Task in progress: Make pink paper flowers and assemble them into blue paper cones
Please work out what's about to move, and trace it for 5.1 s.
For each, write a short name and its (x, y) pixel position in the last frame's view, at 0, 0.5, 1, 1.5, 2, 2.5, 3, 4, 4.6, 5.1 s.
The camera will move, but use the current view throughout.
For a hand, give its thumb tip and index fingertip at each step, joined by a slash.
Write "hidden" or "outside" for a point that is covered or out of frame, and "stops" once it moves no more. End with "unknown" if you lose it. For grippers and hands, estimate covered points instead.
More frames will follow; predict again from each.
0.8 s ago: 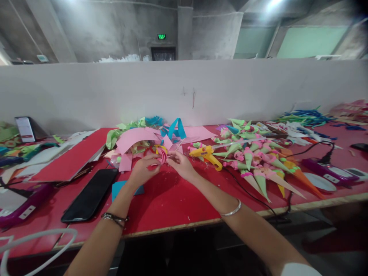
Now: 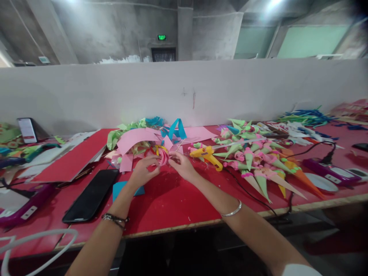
bunch of pink paper petals: (164, 158) (165, 158) (164, 161) (163, 160) (165, 159) (167, 167) (167, 168) (168, 170) (169, 171) (169, 173)
left hand: (159, 167)/(159, 169) (158, 167)/(158, 170) (159, 166)/(157, 171) (157, 165)/(156, 169) (155, 161)/(155, 165) (159, 165)/(157, 160) (157, 159)/(153, 158) (159, 176)/(159, 169) (163, 177)/(163, 171) (165, 179)/(160, 177)
right hand: (168, 160)/(167, 156) (171, 158)/(166, 155) (170, 160)/(169, 161) (168, 161)/(167, 160) (170, 164)/(171, 165) (174, 167)/(172, 167) (175, 167)/(174, 167) (176, 167)/(175, 168) (176, 168)/(173, 166) (174, 168)/(172, 167)

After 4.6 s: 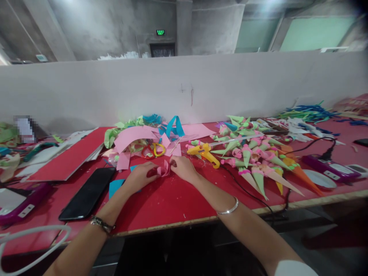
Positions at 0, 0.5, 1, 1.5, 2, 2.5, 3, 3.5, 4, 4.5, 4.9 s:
yellow hot glue gun: (203, 151) (203, 151) (203, 151) (203, 151) (203, 151) (201, 150) (198, 125) (184, 145) (184, 148) (182, 151) (182, 151)
bunch of pink paper petals: (160, 171) (161, 174) (155, 165) (148, 156) (154, 155) (159, 151) (159, 152) (160, 155) stops
left hand: (159, 175)/(160, 169) (161, 177)/(157, 175) (158, 175)/(157, 177) (146, 162)/(143, 163) (148, 162)/(148, 161) (150, 156)/(154, 156) (149, 156)/(153, 157) (150, 159)/(155, 158) stops
right hand: (173, 166)/(170, 165) (171, 166)/(169, 165) (172, 163)/(169, 162) (171, 163)/(171, 159) (180, 164)/(184, 169) (206, 159)/(208, 158) (203, 133)/(201, 130) (183, 157)/(189, 150) (186, 158)/(187, 151) (185, 160)/(186, 155) (186, 161)/(185, 155)

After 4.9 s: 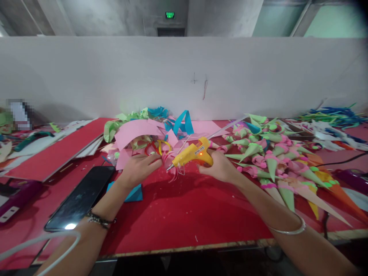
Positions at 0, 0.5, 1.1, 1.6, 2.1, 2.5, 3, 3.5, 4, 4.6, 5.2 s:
right hand: (199, 166)/(197, 159) (201, 166)/(198, 159) (201, 166)/(199, 160) (202, 164)/(200, 159) (203, 163)/(201, 157) (204, 162)/(202, 157) (204, 161)/(202, 155) (205, 160)/(203, 154) (203, 164)/(201, 160) (202, 166)/(201, 163) (201, 168)/(199, 163)

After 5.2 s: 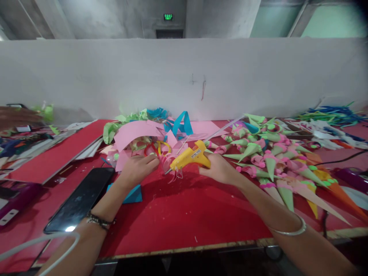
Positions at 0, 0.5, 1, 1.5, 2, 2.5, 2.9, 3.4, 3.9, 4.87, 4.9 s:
yellow hot glue gun: (191, 156) (204, 141) (207, 139) (207, 147) stops
bunch of pink paper petals: (166, 162) (163, 158) (159, 154) (159, 153) (157, 152) (157, 155) (159, 161) (162, 165) (169, 172) stops
left hand: (156, 163)/(155, 165) (155, 161)/(152, 163) (151, 158)/(149, 160) (151, 159)/(150, 160) (151, 159)/(150, 160) (150, 161)/(149, 161) (152, 165)/(152, 167) (155, 169)/(155, 169) (164, 175)/(164, 175) stops
right hand: (200, 169)/(198, 164) (205, 151)/(207, 148) (211, 149)/(212, 145) (213, 156)/(214, 151) (209, 157)/(212, 152) (212, 158)/(216, 162) (180, 175)/(177, 170) (180, 167)/(180, 168) (183, 169)/(181, 169) (182, 171)/(180, 173) (181, 172)/(180, 173)

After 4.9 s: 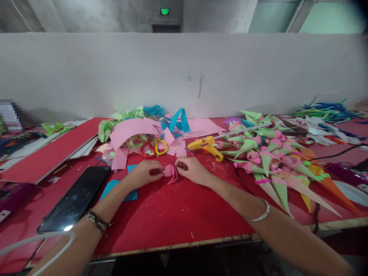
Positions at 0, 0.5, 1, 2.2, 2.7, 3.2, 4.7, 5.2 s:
bunch of pink paper petals: (174, 174) (171, 173) (170, 167) stops

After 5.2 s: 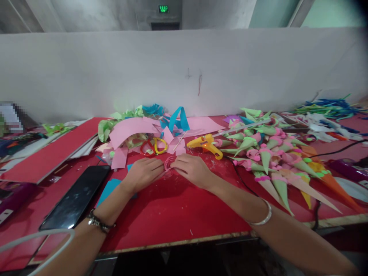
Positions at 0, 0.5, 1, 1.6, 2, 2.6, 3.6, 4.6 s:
bunch of pink paper petals: (169, 164) (170, 166) (167, 168) (167, 172) (167, 172) (163, 173) (169, 168) (170, 172)
left hand: (166, 172)/(160, 173) (163, 171)/(164, 168) (175, 182)/(170, 147) (176, 182)/(175, 151) (173, 180)/(174, 153) (173, 181)/(171, 155) (173, 180)/(167, 145) (176, 181)/(174, 152)
right hand: (173, 168)/(170, 169) (176, 167)/(175, 166) (174, 170)/(177, 171) (172, 174)/(175, 175) (172, 175)/(176, 178) (169, 183)/(168, 168) (168, 175)/(169, 167) (165, 179)/(165, 170)

